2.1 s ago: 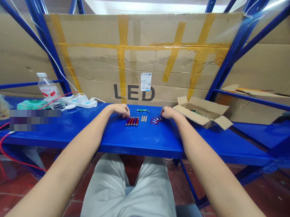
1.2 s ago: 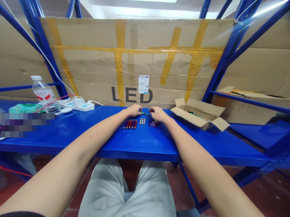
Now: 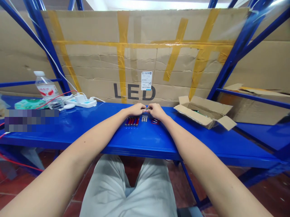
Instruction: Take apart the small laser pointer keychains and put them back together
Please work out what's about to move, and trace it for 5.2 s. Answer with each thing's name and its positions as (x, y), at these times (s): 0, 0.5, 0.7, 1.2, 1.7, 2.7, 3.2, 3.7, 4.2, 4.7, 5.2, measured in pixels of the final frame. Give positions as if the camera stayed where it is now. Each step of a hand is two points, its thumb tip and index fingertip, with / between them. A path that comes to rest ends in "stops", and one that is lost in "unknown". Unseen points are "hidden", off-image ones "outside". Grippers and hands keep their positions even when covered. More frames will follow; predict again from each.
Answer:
green laser pointer body: (145, 109) (143, 111) (144, 112) (143, 109) (145, 109) (141, 106) (118, 114) (121, 118) (124, 122) stops
green keychain clip with chain: (149, 110) (150, 112) (150, 112) (149, 110) (150, 109) (151, 104) (157, 106) (156, 107) (154, 108) (148, 107) (146, 104)
left hand: (146, 111)/(144, 114) (143, 113)/(144, 114) (143, 114)/(145, 115) (144, 113)/(144, 113) (147, 112)/(144, 113) (144, 111)/(141, 110) (123, 116)/(122, 114) (123, 119)/(123, 116) (125, 121)/(125, 119) (145, 109)/(146, 105) (145, 105)/(144, 105)
right hand: (147, 111)/(147, 111) (151, 111)/(150, 110) (150, 112)/(150, 111) (149, 109)/(148, 110) (150, 109)/(149, 110) (150, 105)/(151, 107) (155, 107)/(156, 109) (154, 109)/(155, 110) (153, 109)/(154, 111) (145, 108)/(148, 110) (146, 103)/(150, 104)

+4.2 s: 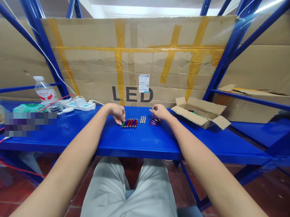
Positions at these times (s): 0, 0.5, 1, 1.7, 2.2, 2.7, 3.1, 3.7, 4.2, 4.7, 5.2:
green keychain clip with chain: (152, 110) (146, 109) (144, 106) (146, 110) (146, 110) (168, 121) (165, 121) stops
left hand: (124, 123)/(124, 121) (143, 111)/(144, 107) (143, 107)/(142, 107) (145, 109)/(145, 108) (145, 107)/(144, 106) (127, 112)/(128, 111) (126, 116)/(126, 116) (125, 118)/(125, 119) (125, 114)/(124, 116) (126, 112)/(124, 110) (126, 112)/(124, 111)
right hand: (151, 111)/(152, 112) (143, 110)/(146, 112) (144, 105)/(148, 105) (146, 110)/(146, 111) (144, 110)/(144, 109) (167, 120)/(168, 122) (164, 121)/(165, 122) (163, 119)/(165, 120) (166, 116)/(167, 118) (167, 116)/(165, 117) (166, 117)/(165, 117)

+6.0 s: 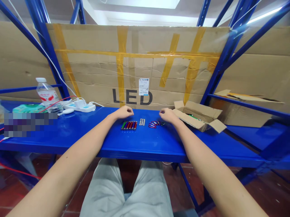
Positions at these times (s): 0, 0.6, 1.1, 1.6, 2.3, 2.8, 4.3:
red laser pointer body: (135, 125) (136, 125) (144, 130) (154, 113) (152, 115) stops
left hand: (133, 114)/(133, 116) (135, 121)/(136, 122) (135, 113)/(137, 114) (137, 118)/(145, 119) (126, 116)/(131, 118) (127, 118)/(127, 118) (129, 118)/(129, 119)
right hand: (161, 115)/(159, 116) (139, 125)/(135, 127) (147, 137)/(145, 135) (155, 118)/(154, 112) (152, 118)/(150, 117) (148, 117)/(149, 116) (148, 117)/(146, 117)

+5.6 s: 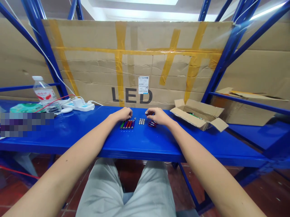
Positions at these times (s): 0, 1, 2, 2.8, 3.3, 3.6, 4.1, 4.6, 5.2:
left hand: (129, 117)/(131, 118) (143, 110)/(145, 110) (138, 107)/(139, 108) (145, 110)/(144, 111) (145, 112)/(146, 113) stops
right hand: (148, 117)/(145, 115) (148, 116)/(146, 115) (149, 113)/(143, 110) (148, 111)/(147, 111) (148, 111)/(148, 115) (147, 115)/(149, 110) (148, 111)/(148, 114) (147, 114)/(150, 112) (148, 111)/(150, 114)

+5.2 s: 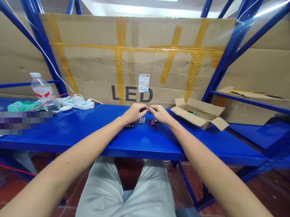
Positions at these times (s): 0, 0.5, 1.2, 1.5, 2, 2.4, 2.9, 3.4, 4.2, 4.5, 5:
right hand: (148, 110)/(150, 113) (148, 113)/(152, 111) (149, 111)/(154, 114) (149, 111)/(153, 114) (148, 108)/(151, 113) (147, 111)/(149, 112) (148, 111)/(147, 111) (148, 113)/(148, 113) (146, 114)/(146, 116) (147, 114)/(150, 119) (147, 115)/(151, 112)

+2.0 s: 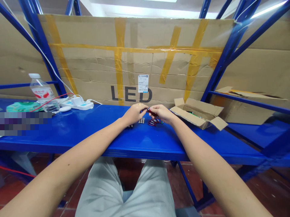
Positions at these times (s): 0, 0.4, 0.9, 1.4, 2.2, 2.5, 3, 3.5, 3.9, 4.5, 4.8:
red laser pointer body: (151, 112) (149, 110) (148, 110) (149, 111) (149, 113) (149, 115) (151, 112) (151, 116) (153, 117) (153, 118) (150, 115)
left hand: (146, 110)/(149, 109) (146, 110)/(147, 111) (148, 112)/(144, 111) (148, 113)/(144, 112) (146, 114)/(145, 114) (147, 115)/(147, 116) (146, 113)/(146, 113) (147, 113)/(147, 115) (148, 114)/(149, 117) (149, 115)/(148, 118) (146, 115)/(147, 116)
right hand: (147, 109)/(150, 113) (146, 111)/(149, 113) (148, 111)/(147, 111) (147, 113)/(148, 113) (145, 114)/(146, 116) (146, 114)/(149, 119) (147, 115)/(150, 112) (147, 114)/(149, 118) (150, 116)/(151, 119) (150, 117)/(151, 121) (147, 116)/(149, 117)

